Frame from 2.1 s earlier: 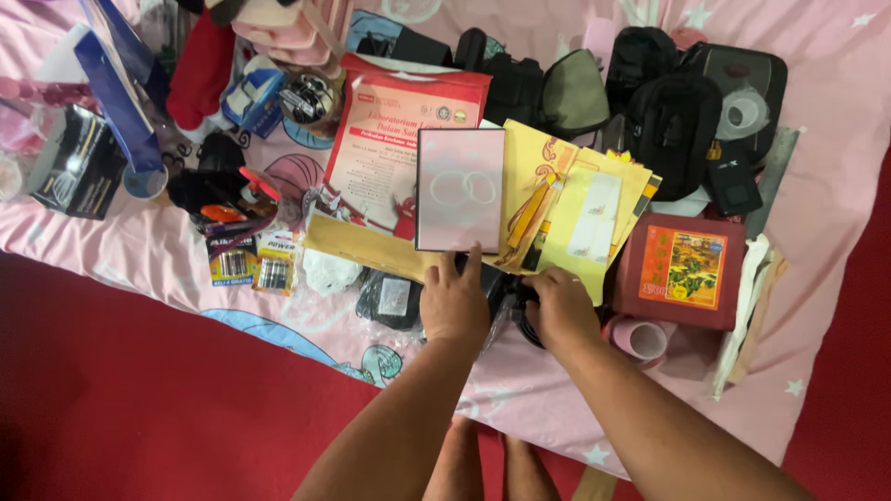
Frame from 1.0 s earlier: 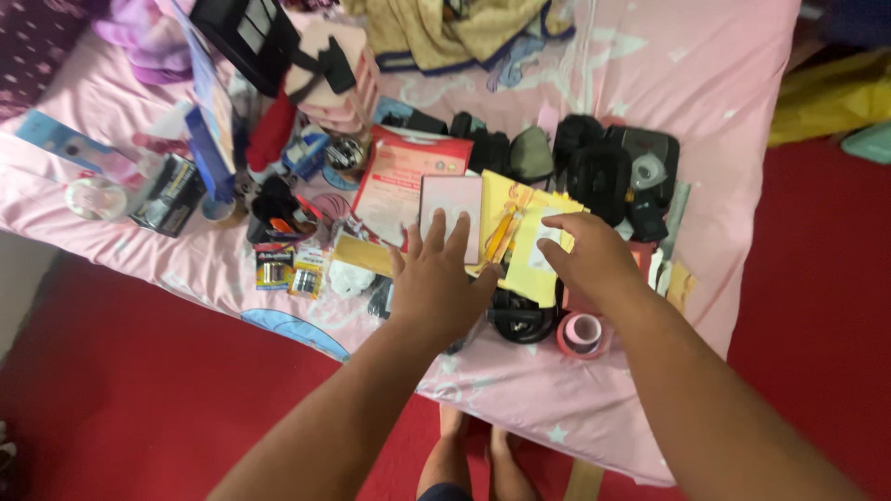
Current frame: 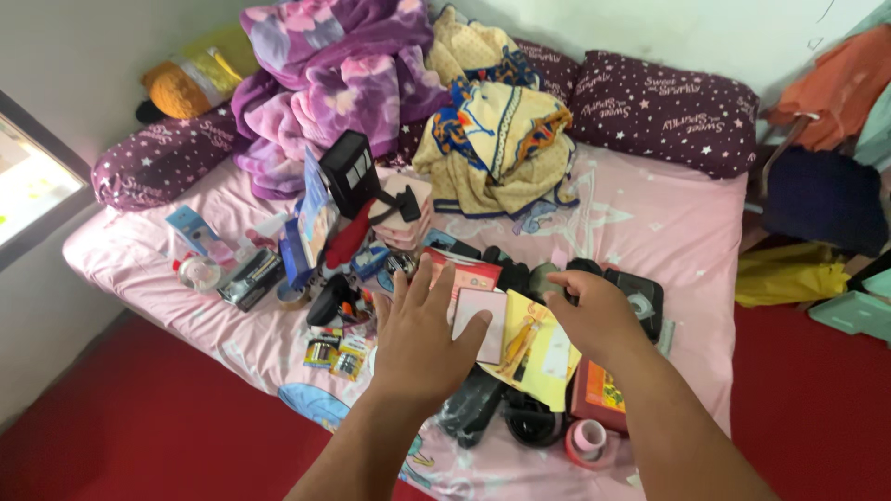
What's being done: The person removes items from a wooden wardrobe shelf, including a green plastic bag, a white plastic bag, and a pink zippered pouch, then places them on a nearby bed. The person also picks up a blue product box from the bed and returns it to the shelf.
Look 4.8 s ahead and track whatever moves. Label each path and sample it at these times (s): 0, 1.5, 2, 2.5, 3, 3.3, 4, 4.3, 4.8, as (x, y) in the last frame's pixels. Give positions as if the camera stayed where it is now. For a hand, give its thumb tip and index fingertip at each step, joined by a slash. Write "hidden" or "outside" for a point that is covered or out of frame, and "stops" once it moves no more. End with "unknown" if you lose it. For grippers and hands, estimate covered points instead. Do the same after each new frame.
left hand: (485, 317)/(444, 265) (39, 279)/outside outside outside outside outside outside outside unknown
right hand: (547, 297)/(550, 277) (150, 234)/(154, 206) (33, 236)/(33, 211) outside outside outside outside outside outside

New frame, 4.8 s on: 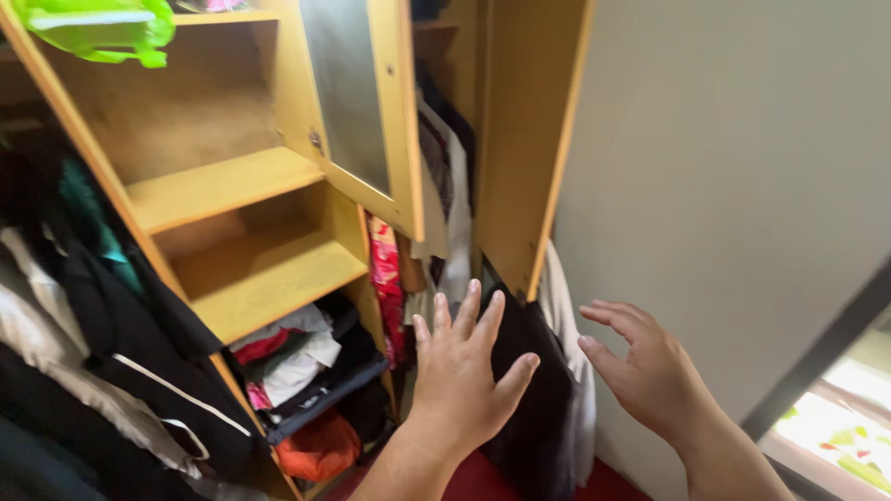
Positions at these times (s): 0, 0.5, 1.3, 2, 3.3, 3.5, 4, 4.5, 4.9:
green plastic bag: (100, 28) (100, 28) (100, 28) (100, 28) outside outside (128, 22) (99, 10) (113, 20)
left hand: (532, 362)/(493, 294) (417, 314)/(383, 259) (339, 237)/(291, 203) (211, 155)/(170, 115) (153, 80)/(112, 28) (141, 61)/(98, 15) (85, 13)/outside (118, 53)/(112, 38) (119, 43)/(105, 24)
right hand: (587, 340)/(586, 311) (449, 298)/(449, 273) (356, 227)/(345, 191) (225, 136)/(221, 112) outside outside outside outside outside

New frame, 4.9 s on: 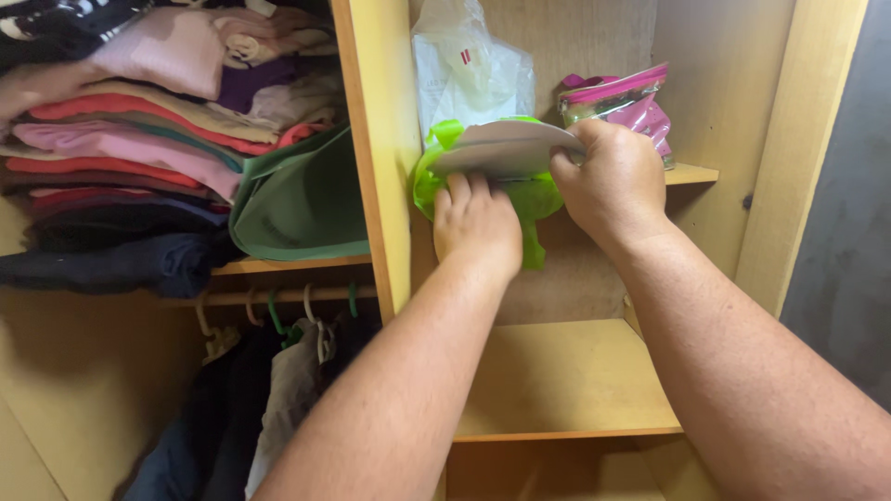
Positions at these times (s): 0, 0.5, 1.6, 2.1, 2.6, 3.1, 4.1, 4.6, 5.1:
green plastic bag: (498, 181) (505, 178) (528, 172) (534, 178) (554, 199) (560, 326) (520, 367) (533, 371) (525, 373)
large white paper sheets: (507, 147) (511, 141) (528, 117) (533, 128) (582, 148) (561, 307) (536, 367) (540, 353) (549, 351)
left hand: (495, 219)/(489, 194) (488, 230)/(487, 172) (490, 191)/(493, 156) (503, 232)/(507, 185) (520, 264)/(523, 184) (536, 379)/(538, 316) (533, 432)/(518, 385) (526, 414)/(514, 358) (530, 437)/(514, 374)
right hand: (557, 148)/(564, 141) (561, 144)/(567, 137) (578, 128)/(587, 130) (576, 138)/(592, 133) (626, 150)/(636, 155) (608, 313)/(594, 292) (570, 368)/(561, 355) (592, 341)/(588, 331) (629, 340)/(621, 330)

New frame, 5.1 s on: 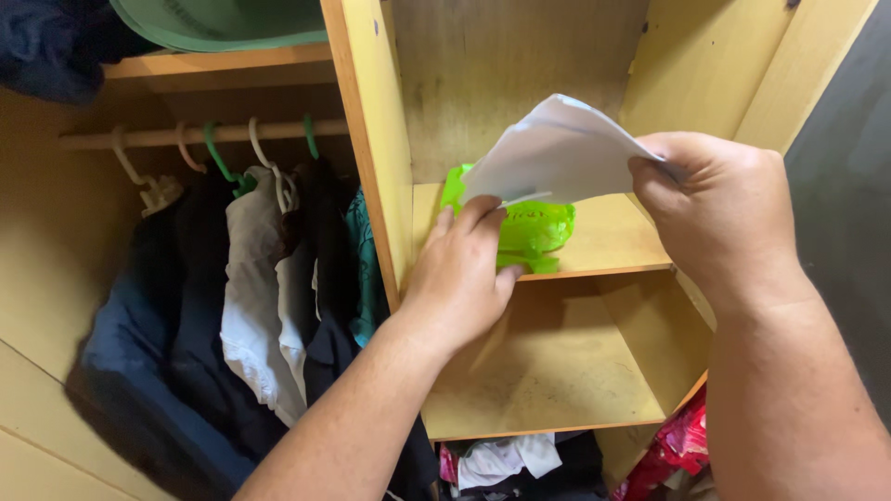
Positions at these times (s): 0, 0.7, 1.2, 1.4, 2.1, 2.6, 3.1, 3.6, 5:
large white paper sheets: (560, 156) (587, 185) (576, 271) (584, 287) (697, 451) outside outside hidden hidden
small white paper: (529, 198) (511, 247) (497, 274) (505, 297) (549, 468) (504, 451) outside hidden hidden
left hand: (515, 272)/(501, 209) (507, 330)/(491, 261) (506, 355)/(495, 279) (520, 380)/(506, 295) outside/(549, 491) outside/(490, 477) outside unknown
right hand: (638, 160)/(630, 149) (687, 210)/(678, 194) (665, 320)/(653, 294) (690, 354)/(680, 324) outside outside outside unknown

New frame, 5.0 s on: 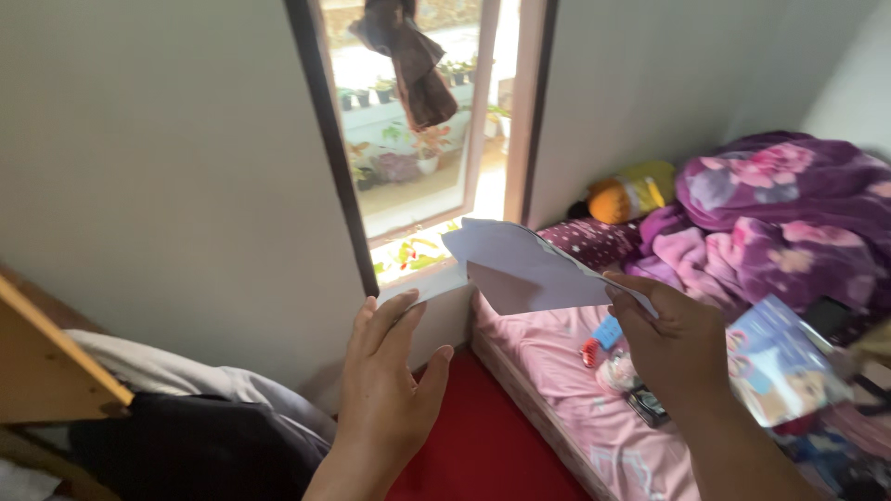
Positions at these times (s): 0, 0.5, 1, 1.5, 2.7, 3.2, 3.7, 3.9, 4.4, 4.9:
large white paper sheets: (532, 269) (667, 283) outside outside outside outside outside outside outside outside
small white paper: (425, 285) (561, 291) (790, 315) outside outside outside outside outside outside outside
left hand: (442, 352)/(419, 308) (601, 373)/(580, 320) (884, 405)/(856, 344) outside outside outside outside outside outside outside
right hand: (615, 297)/(610, 277) (808, 339)/(804, 309) outside outside outside outside outside outside outside outside

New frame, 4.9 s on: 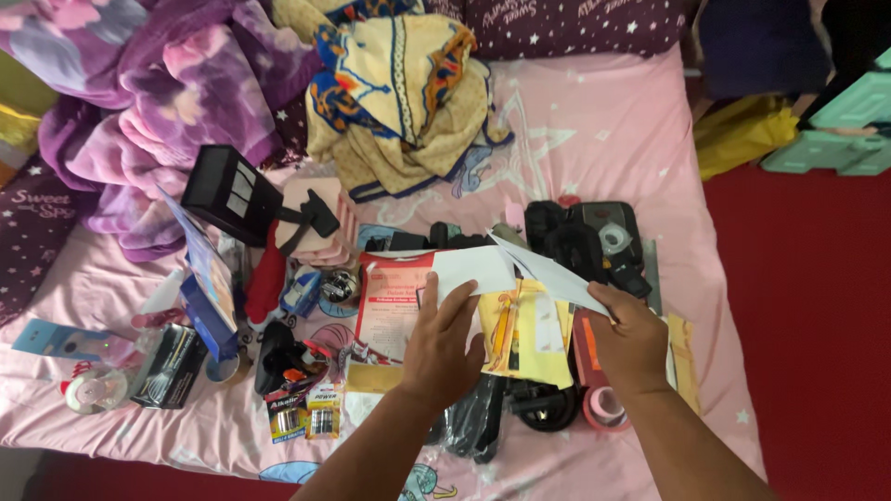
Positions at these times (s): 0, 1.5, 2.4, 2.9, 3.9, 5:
large white paper sheets: (551, 276) (520, 320) (524, 341) stops
small white paper: (473, 271) (452, 318) (452, 317) (452, 317) (452, 317) hidden
left hand: (477, 338)/(476, 296) (460, 386)/(459, 349) (467, 395)/(450, 349) (477, 401)/(452, 335) outside/(139, 429) outside
right hand: (593, 312)/(595, 286) (532, 380)/(529, 352) (550, 354)/(559, 320) (551, 358)/(564, 320) (409, 390)/(419, 330) outside

